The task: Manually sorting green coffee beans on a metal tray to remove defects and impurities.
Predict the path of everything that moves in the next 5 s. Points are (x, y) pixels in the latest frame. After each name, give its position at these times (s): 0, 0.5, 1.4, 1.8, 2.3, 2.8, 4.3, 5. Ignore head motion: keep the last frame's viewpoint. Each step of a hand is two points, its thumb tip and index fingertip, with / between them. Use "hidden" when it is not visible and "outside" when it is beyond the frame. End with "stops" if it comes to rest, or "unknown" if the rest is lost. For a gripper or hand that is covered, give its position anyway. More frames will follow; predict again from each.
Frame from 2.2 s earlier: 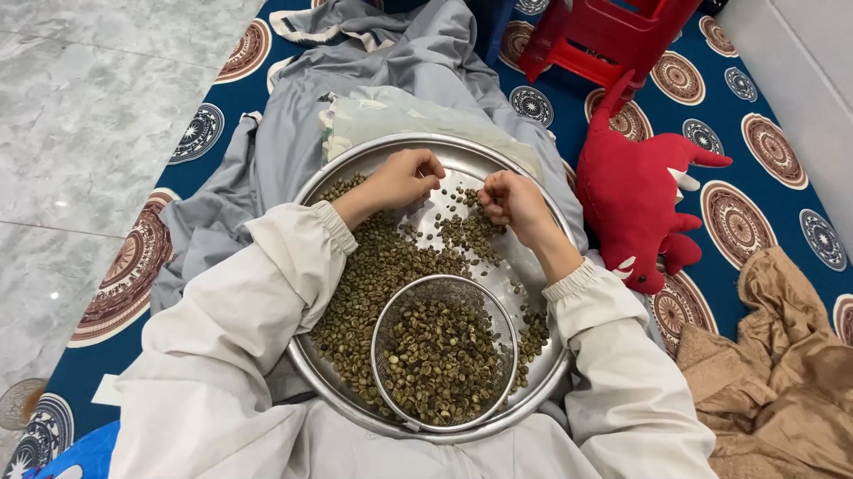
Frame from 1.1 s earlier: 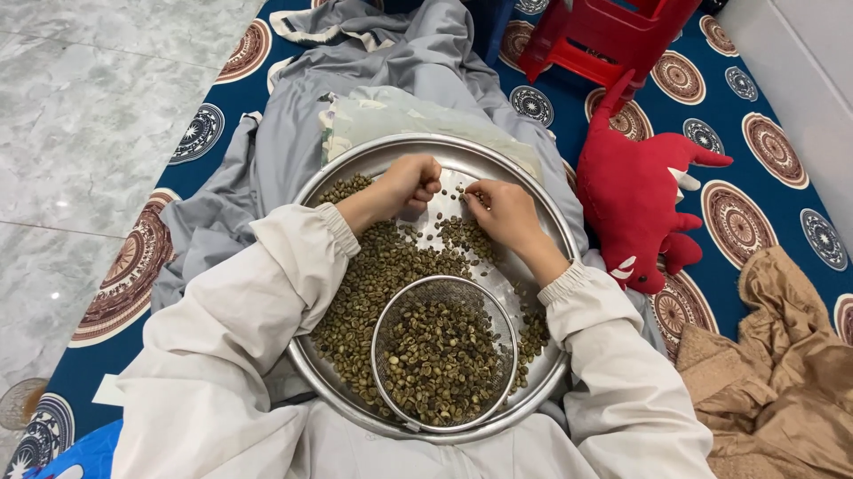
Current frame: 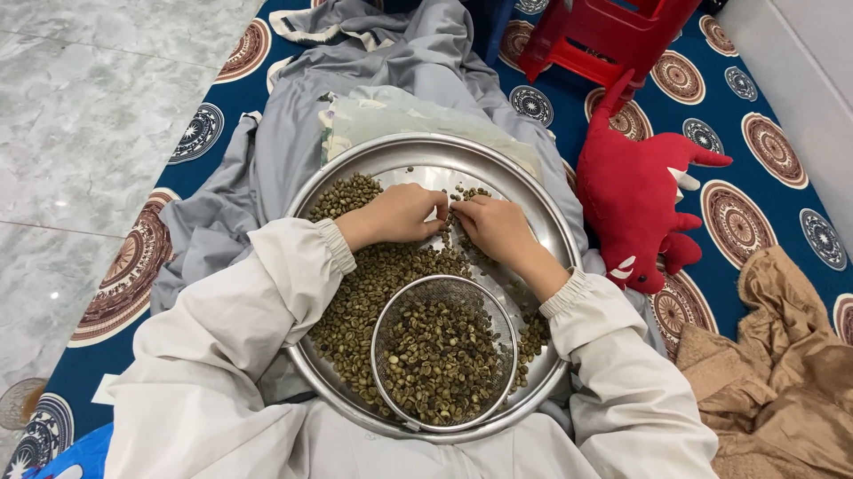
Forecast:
left hand: (436, 224)/(433, 219) (449, 249)/(429, 237) (440, 190)/(436, 180) (441, 216)/(439, 207) (443, 213)/(440, 209) (440, 211)/(438, 201) (426, 161)/(419, 175) (433, 198)/(439, 208)
right hand: (462, 211)/(455, 208) (486, 221)/(472, 228) (472, 187)/(474, 184) (461, 220)/(464, 214) (459, 217)/(458, 210) (460, 212)/(465, 212) (480, 199)/(476, 200) (456, 220)/(454, 214)

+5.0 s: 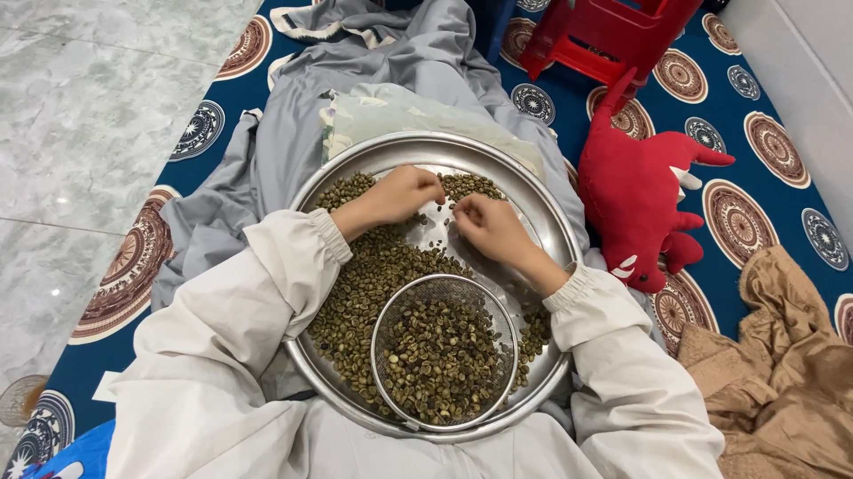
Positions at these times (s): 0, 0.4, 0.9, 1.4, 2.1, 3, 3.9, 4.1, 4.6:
left hand: (435, 197)/(442, 207) (438, 217)/(439, 216) (435, 208)/(433, 204) (443, 196)/(443, 193) (429, 178)/(436, 186) (439, 205)/(443, 202) (439, 190)/(437, 187) (431, 162)/(429, 168) (437, 191)/(439, 190)
right hand: (459, 219)/(457, 213) (493, 198)/(485, 194) (474, 206)/(464, 198) (462, 204)/(452, 196) (464, 206)/(460, 197) (464, 197)/(453, 188) (464, 182)/(461, 179) (497, 158)/(489, 154) (469, 191)/(464, 188)

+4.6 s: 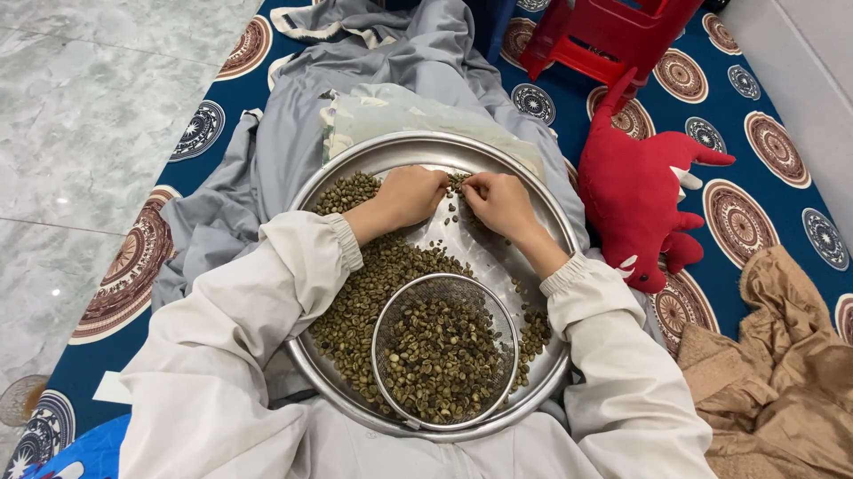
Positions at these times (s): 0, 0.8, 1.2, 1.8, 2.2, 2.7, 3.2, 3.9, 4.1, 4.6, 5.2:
left hand: (438, 188)/(440, 187) (443, 195)/(445, 184) (446, 193)/(443, 183) (440, 167)/(444, 174) (446, 193)/(450, 196) (441, 191)/(444, 192) (439, 190)/(441, 187) (439, 191)/(442, 189) (447, 193)/(448, 191) (446, 189)/(448, 188) (428, 157)/(428, 169)
right hand: (470, 188)/(465, 185) (461, 198)/(458, 190) (457, 195)/(460, 190) (477, 172)/(488, 179) (503, 165)/(498, 168) (470, 202)/(468, 195) (481, 183)/(480, 188) (468, 196)/(462, 188) (466, 199)/(462, 191) (488, 185)/(478, 188) (454, 206)/(452, 202)

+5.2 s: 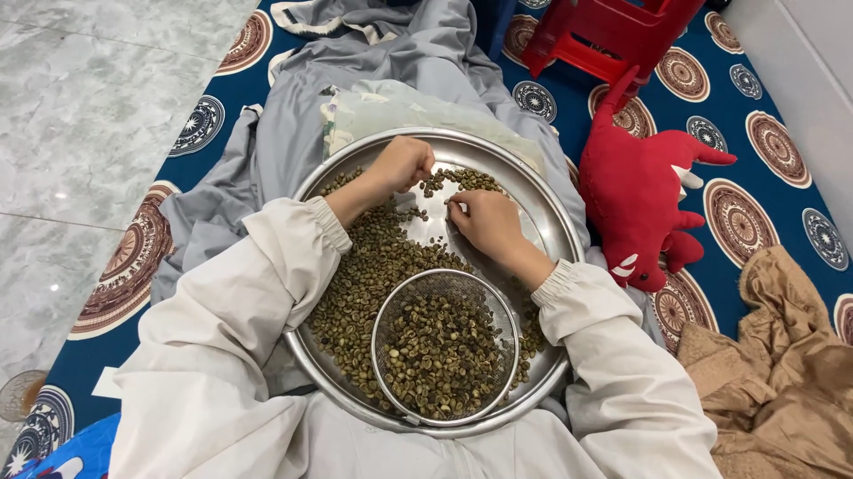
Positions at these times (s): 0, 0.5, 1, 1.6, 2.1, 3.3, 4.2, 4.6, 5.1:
left hand: (428, 156)/(428, 169) (442, 199)/(445, 198) (420, 192)/(421, 190) (424, 192)/(422, 192) (429, 188)/(423, 183) (427, 189)/(429, 188) (440, 184)/(433, 180) (409, 155)/(413, 166) (410, 174)/(413, 173)
right hand: (454, 205)/(453, 202) (482, 177)/(476, 182) (453, 189)/(450, 184) (441, 192)/(439, 187) (447, 191)/(447, 187) (447, 195)/(442, 186) (450, 194)/(453, 192) (463, 178)/(462, 180) (470, 153)/(461, 154)

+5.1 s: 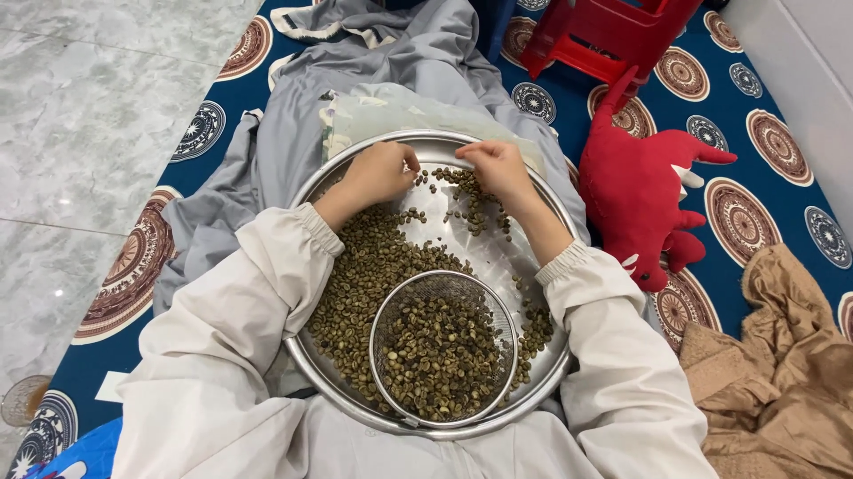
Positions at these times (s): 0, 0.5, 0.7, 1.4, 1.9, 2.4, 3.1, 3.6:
left hand: (409, 175)/(412, 174) (416, 181)/(418, 174) (421, 184)/(423, 184) (413, 149)/(413, 157) (426, 182)/(429, 179) (446, 173)/(450, 171) stops
right hand: (468, 154)/(460, 155) (447, 181)/(438, 174) (446, 186)/(435, 177) (454, 185)/(453, 181) (465, 188)/(466, 186) (495, 162)/(484, 160) (473, 181)/(471, 177) (511, 168)/(504, 167)

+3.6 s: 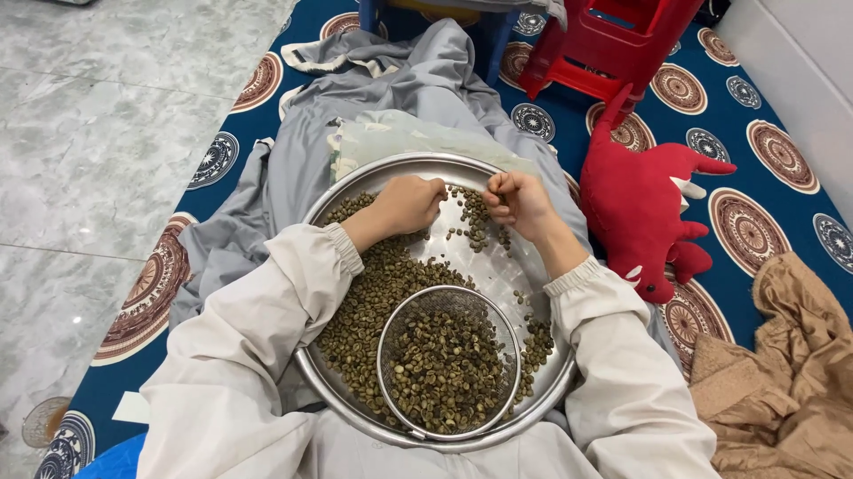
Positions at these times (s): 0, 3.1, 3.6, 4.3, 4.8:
right hand: (500, 185)/(493, 185) (498, 268)/(490, 260) (484, 253)/(481, 245) (493, 247)/(490, 244) (542, 221)/(559, 218)

